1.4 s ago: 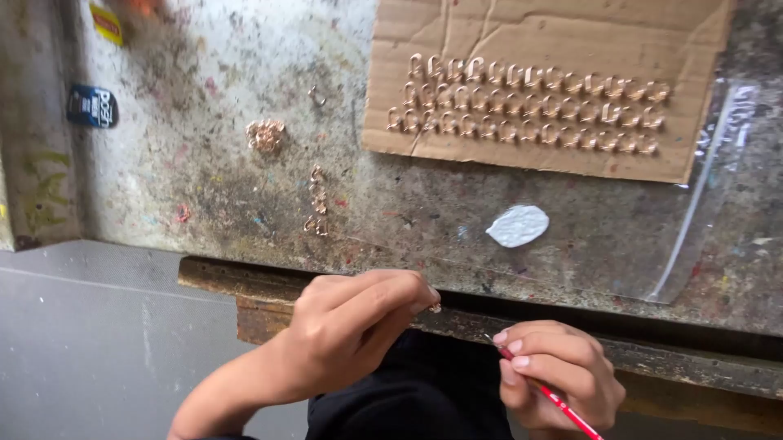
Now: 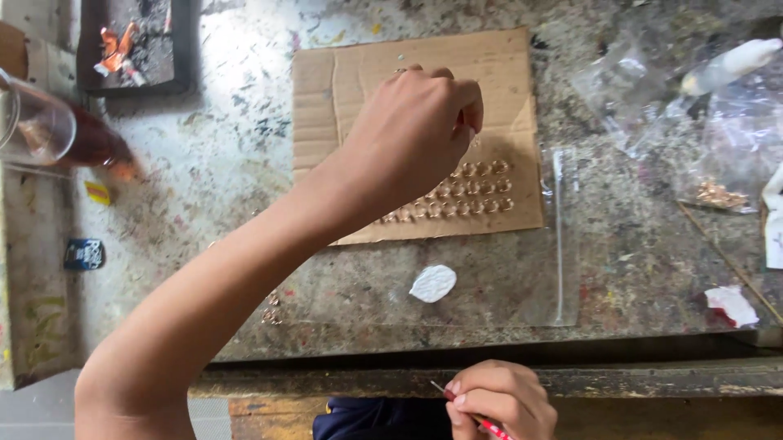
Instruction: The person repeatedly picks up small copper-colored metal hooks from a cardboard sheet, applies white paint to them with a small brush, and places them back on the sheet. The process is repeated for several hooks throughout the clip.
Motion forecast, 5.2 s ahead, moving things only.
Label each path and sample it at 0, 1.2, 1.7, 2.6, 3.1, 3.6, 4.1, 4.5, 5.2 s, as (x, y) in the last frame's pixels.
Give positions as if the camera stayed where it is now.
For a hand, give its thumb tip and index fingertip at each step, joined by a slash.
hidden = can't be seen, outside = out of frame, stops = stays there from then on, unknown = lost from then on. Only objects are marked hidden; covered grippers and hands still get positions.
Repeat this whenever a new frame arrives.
red fine-tipped paint brush: (487, 424) (491, 419) (495, 422) (472, 408) (489, 335) (480, 319) (474, 321) stops
small copper hook: (472, 137) (496, 147) (503, 145) stops
small copper hook: (275, 319) (275, 319) hidden hidden hidden hidden (367, 360) stops
left hand: (445, 119)/(464, 138) (468, 124)/(479, 146) (329, 184)/(323, 186) (241, 348)/(255, 345) (366, 385)/(380, 384) (368, 382)/(383, 379) (355, 357)/(352, 362) (359, 355)/(354, 354) (362, 352)/(352, 354)
right hand: (451, 399)/(456, 402) (458, 394)/(470, 406) (459, 402)/(473, 402) (440, 386)/(456, 392) (462, 304)/(475, 318) (458, 290)/(468, 303) (453, 297)/(463, 309) stops

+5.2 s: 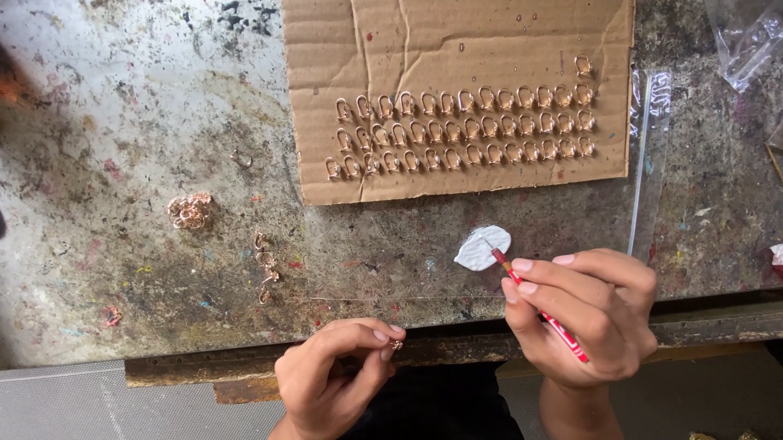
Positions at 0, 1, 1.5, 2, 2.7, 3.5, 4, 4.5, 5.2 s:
red fine-tipped paint brush: (538, 304) (564, 325) (474, 392) (452, 381) (439, 381) stops
small copper hook: (396, 345) (388, 339) (376, 328) (371, 330) stops
left hand: (390, 339)/(380, 344) (379, 336)/(373, 336) (368, 325)/(362, 324) (368, 326)/(357, 324) stops
right hand: (510, 277)/(524, 289) (536, 301)/(563, 308) (413, 358)/(419, 361) (397, 353)/(408, 352) stops

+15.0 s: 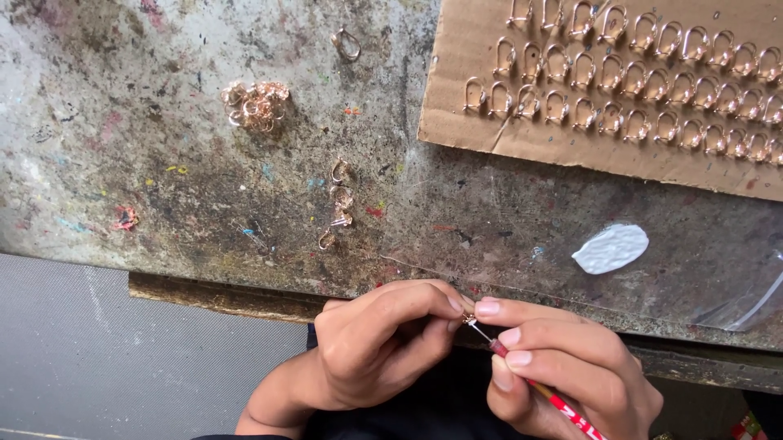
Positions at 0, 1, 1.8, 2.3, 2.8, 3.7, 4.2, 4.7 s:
red fine-tipped paint brush: (543, 391) (545, 394) (565, 431) outside outside outside outside outside
small copper hook: (469, 319) (466, 319) (467, 329) (496, 393) (754, 32) outside outside outside
left hand: (448, 316)/(449, 305) (446, 317)/(448, 309) (445, 326)/(453, 321) (480, 405)/(486, 391) outside/(717, 19) outside outside outside
right hand: (499, 362)/(521, 356) (496, 365)/(519, 357) (522, 409)/(547, 398) (616, 436)/(630, 430) (609, 431)/(613, 428) outside outside outside/(640, 439)

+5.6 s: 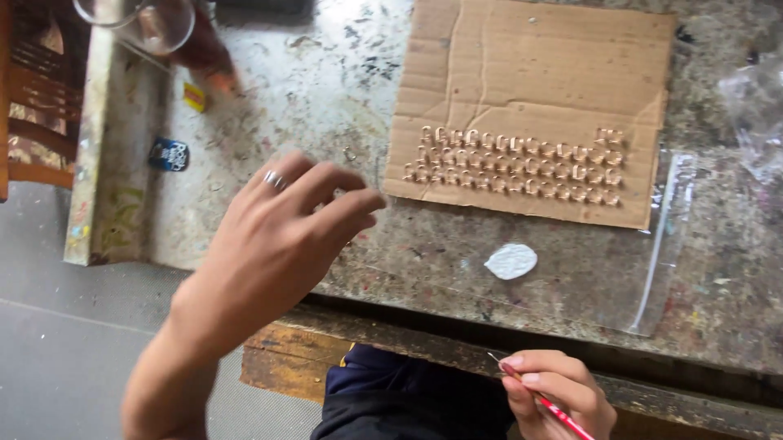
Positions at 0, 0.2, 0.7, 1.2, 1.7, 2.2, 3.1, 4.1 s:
red fine-tipped paint brush: (547, 403) (538, 400) (557, 376) (578, 330) (562, 330) (560, 330) (562, 333) (553, 329)
small copper hook: hidden hidden hidden hidden (425, 343) (416, 319) (418, 309) (416, 312)
left hand: (368, 225)/(373, 203) (346, 259)/(327, 228) (350, 297)/(362, 296) (422, 335)/(441, 335) (421, 335)/(419, 334) (412, 314)/(406, 311) (406, 299)/(404, 299) (406, 300)/(402, 301)
right hand: (509, 378)/(527, 382) (506, 377)/(526, 383) (529, 347)/(530, 339) (557, 298)/(571, 315) (546, 301)/(555, 317) (544, 305)/(553, 320) (544, 309)/(563, 322) (535, 303)/(552, 316)

